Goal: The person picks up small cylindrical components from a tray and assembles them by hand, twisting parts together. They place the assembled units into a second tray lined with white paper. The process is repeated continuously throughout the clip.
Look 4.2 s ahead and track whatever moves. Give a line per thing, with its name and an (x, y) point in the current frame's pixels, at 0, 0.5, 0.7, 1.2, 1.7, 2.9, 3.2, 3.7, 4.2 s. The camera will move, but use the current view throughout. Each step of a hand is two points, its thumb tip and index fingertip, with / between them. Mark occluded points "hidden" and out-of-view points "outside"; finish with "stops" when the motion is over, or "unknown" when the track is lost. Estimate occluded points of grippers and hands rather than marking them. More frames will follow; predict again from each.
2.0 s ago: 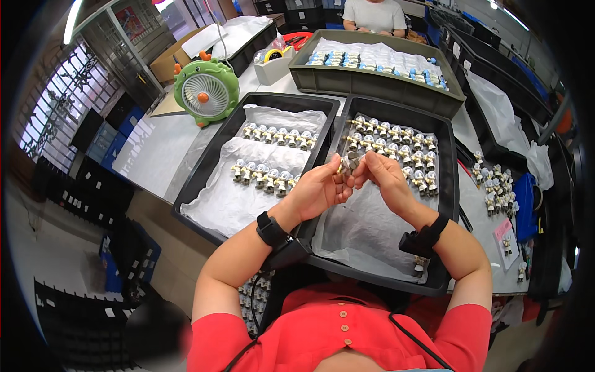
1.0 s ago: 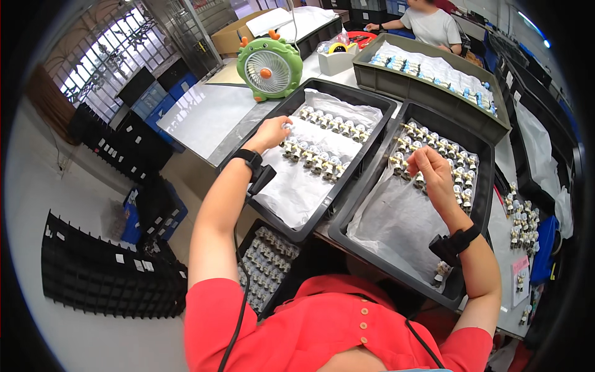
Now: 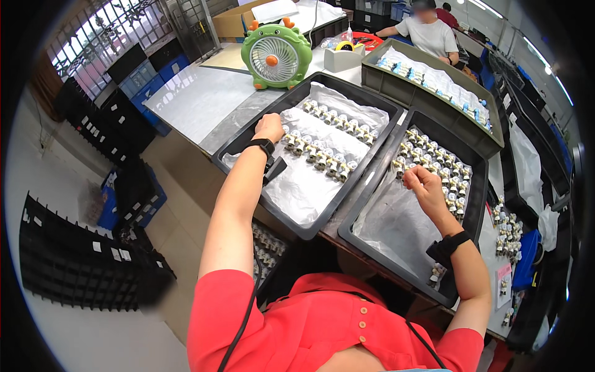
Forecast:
white tissue paper sheet: (305, 177) (305, 177) (305, 177) (305, 177) (294, 177) (290, 176) (300, 173) (323, 139) (332, 136)
left hand: (281, 131)/(276, 123) (285, 130)/(282, 123) (294, 152)/(285, 130) (287, 146)/(284, 123) (239, 172)/(242, 169) (270, 197)/(273, 184) (259, 185)/(265, 173) (287, 106)/(287, 108) (309, 102)/(311, 101)
right hand: (407, 173)/(406, 179) (405, 176)/(405, 180) (406, 176)/(406, 180) (406, 175)/(407, 176) (407, 177)/(408, 176) (315, 214)/(316, 216) (349, 153)/(352, 155) (381, 131)/(383, 131) (364, 124)/(363, 121)

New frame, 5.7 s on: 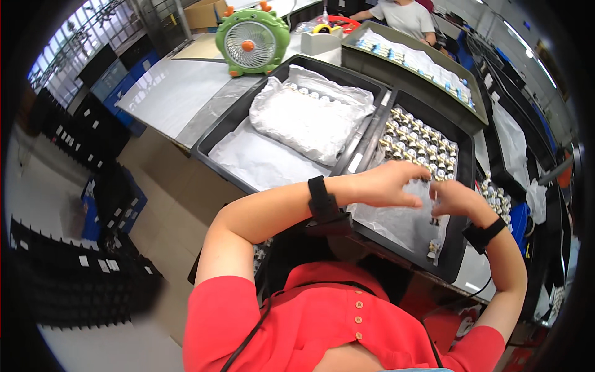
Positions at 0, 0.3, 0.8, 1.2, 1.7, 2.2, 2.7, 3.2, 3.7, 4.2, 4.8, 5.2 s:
small white and gold figurine: (436, 210) (410, 142) (411, 138) (410, 143) (410, 144) (409, 144) (404, 145) (308, 168) (321, 177) (324, 175) (321, 173) hidden
small white and gold figurine: (433, 250) (433, 250) (433, 250) (433, 250) (433, 250) (433, 250) (433, 250) (433, 250) (433, 250) (433, 250) (432, 249) (422, 214)
left hand: (418, 206)/(428, 175) (414, 149)/(413, 136) (404, 154)/(404, 131) (403, 149)/(404, 131) (400, 141)/(406, 133) (392, 133)/(401, 138) (392, 129)/(407, 138) (318, 171)/(304, 164) (324, 177)/(316, 173) (328, 171)/(322, 169) (330, 156)/(316, 150) (408, 168)/(408, 160)
right hand: (434, 213)/(435, 196) (408, 155)/(409, 123) (391, 166)/(406, 124) (389, 168)/(405, 126) (389, 169)/(405, 126) (391, 166)/(410, 130) (386, 170)/(398, 128) (400, 156)/(404, 128) (403, 152)/(404, 134) (406, 152)/(405, 141) (432, 258)/(433, 241) (421, 218)/(420, 202)

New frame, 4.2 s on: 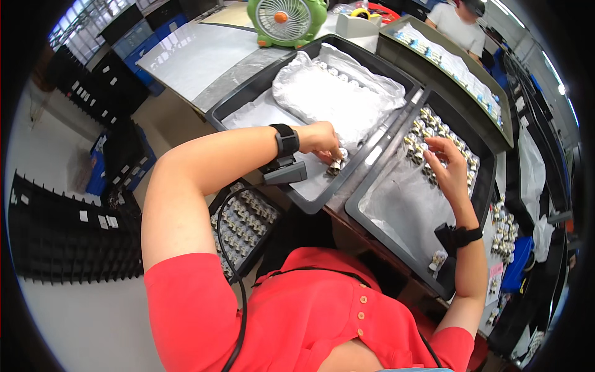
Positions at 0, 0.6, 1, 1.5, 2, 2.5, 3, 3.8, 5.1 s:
small white and gold figurine: (437, 261) (434, 258) (433, 222) (427, 132) (430, 138) (434, 139) (432, 141) (424, 145) (312, 154)
left hand: (342, 157)/(337, 154) (347, 143)/(333, 134) (427, 171)/(428, 162) (413, 130)/(421, 127) (417, 141)/(417, 125) (412, 124)/(425, 131) (409, 126)/(426, 133) (416, 148)/(418, 130) (321, 148)/(313, 138)
right hand: (427, 153)/(428, 141) (432, 267)/(436, 250) (430, 225)/(432, 208) (413, 153)/(428, 115) (405, 161)/(431, 117) (407, 161)/(439, 117) (405, 162)/(436, 119) (401, 165)/(431, 120) (413, 153)/(435, 116)

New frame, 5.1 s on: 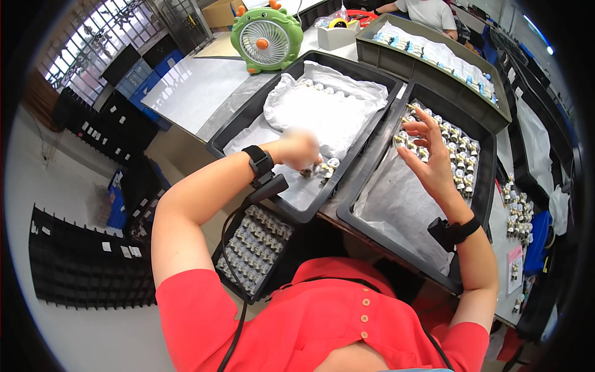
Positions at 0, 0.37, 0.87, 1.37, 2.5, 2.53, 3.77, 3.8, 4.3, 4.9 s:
small white and gold figurine: (311, 167) (316, 165) (321, 159) stops
small white and gold figurine: hidden (425, 158) (425, 154) (420, 132) (410, 133) (410, 132) (410, 134) (411, 134) (412, 139) (412, 139)
left hand: (319, 161)/(311, 152) (318, 164)/(314, 157) (337, 146)/(333, 134) (405, 138)/(402, 118) (402, 126)/(408, 114) (401, 124)/(408, 113) (396, 119)/(409, 118) (397, 119)/(409, 118) (400, 121)/(417, 131) (394, 119)/(417, 131)
right hand: (402, 150)/(417, 109) (423, 132)/(432, 107) (424, 162)/(428, 138) (416, 152)/(429, 105) (400, 159)/(430, 103) (400, 158)/(431, 102) (398, 159)/(431, 105) (398, 159)/(431, 105) (402, 161)/(426, 108) (397, 164)/(426, 106)

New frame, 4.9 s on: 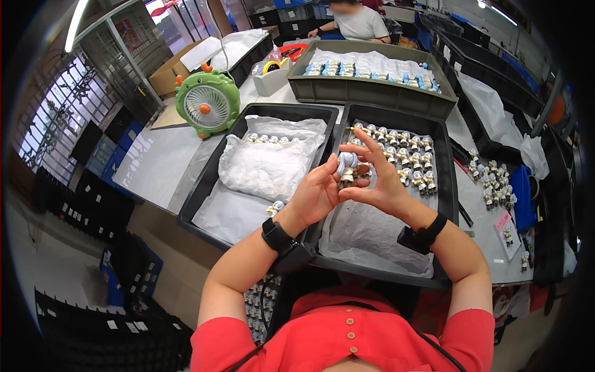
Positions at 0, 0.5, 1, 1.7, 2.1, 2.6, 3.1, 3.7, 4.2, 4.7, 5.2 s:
small white and gold figurine: (348, 169) (263, 180) (263, 205) stops
small white and gold figurine: hidden hidden (387, 181) (389, 172) (356, 159) (347, 161) (348, 162) (353, 170) (350, 163) (345, 162) (241, 197)
left hand: (330, 153)/(357, 156) (281, 175)/(273, 168) (267, 206)/(262, 200) (350, 174)/(354, 163) (353, 165)/(352, 141) (353, 166)/(348, 142) (341, 157)/(352, 141) (343, 159)/(364, 162) (332, 152)/(356, 152) (340, 157)/(352, 153) (242, 196)/(238, 188)
right hand: (344, 194)/(356, 130) (353, 177)/(364, 122) (368, 156)/(370, 121) (391, 187)/(383, 162) (357, 179)/(363, 127) (347, 186)/(359, 131) (347, 187)/(362, 125) (345, 192)/(355, 141) (344, 190)/(364, 124) (345, 189)/(359, 125) (353, 168)/(363, 119)

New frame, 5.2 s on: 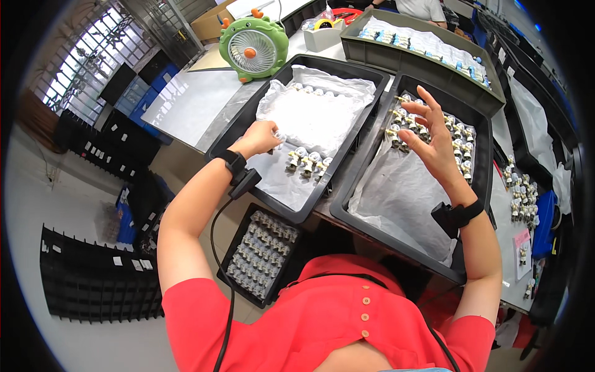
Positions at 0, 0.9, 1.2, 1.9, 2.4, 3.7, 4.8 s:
small white and gold figurine: (277, 142) (287, 152) stops
small white and gold figurine: hidden (440, 153) (423, 139) (401, 121) (399, 125) stops
left hand: (279, 142)/(275, 133) (345, 125)/(346, 118) (415, 153)/(416, 132) (406, 135)/(400, 102) (390, 118)/(401, 105) (394, 117)/(409, 115) (389, 112)/(412, 115)
right hand: (401, 133)/(420, 88) (436, 169)/(439, 144) (421, 152)/(422, 110) (394, 149)/(419, 96) (398, 150)/(423, 91) (394, 149)/(425, 89) (393, 151)/(421, 91)

